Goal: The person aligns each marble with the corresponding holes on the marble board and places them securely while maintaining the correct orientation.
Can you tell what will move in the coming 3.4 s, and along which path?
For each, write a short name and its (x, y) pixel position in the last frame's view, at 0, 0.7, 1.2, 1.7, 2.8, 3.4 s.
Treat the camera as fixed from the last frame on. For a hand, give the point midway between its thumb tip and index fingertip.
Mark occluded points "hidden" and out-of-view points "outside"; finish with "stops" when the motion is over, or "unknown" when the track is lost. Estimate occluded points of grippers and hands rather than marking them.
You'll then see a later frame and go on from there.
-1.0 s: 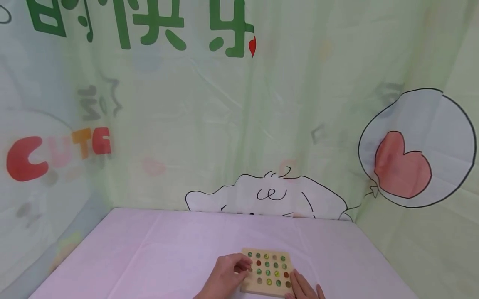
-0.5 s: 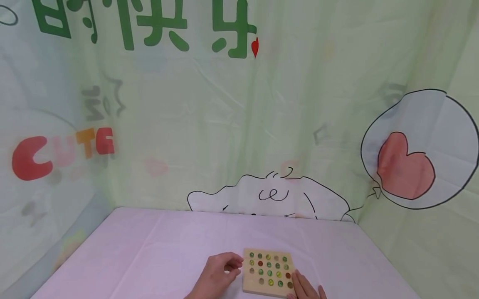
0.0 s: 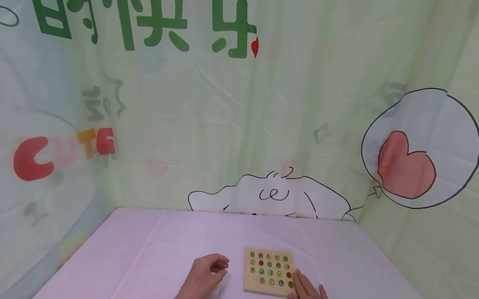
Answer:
yellow-green glass marble: (218, 286) (216, 285) (216, 285) (217, 284) (243, 273) (252, 276)
left hand: (239, 266) (230, 275) (229, 282) (230, 282) (256, 272) (265, 274)

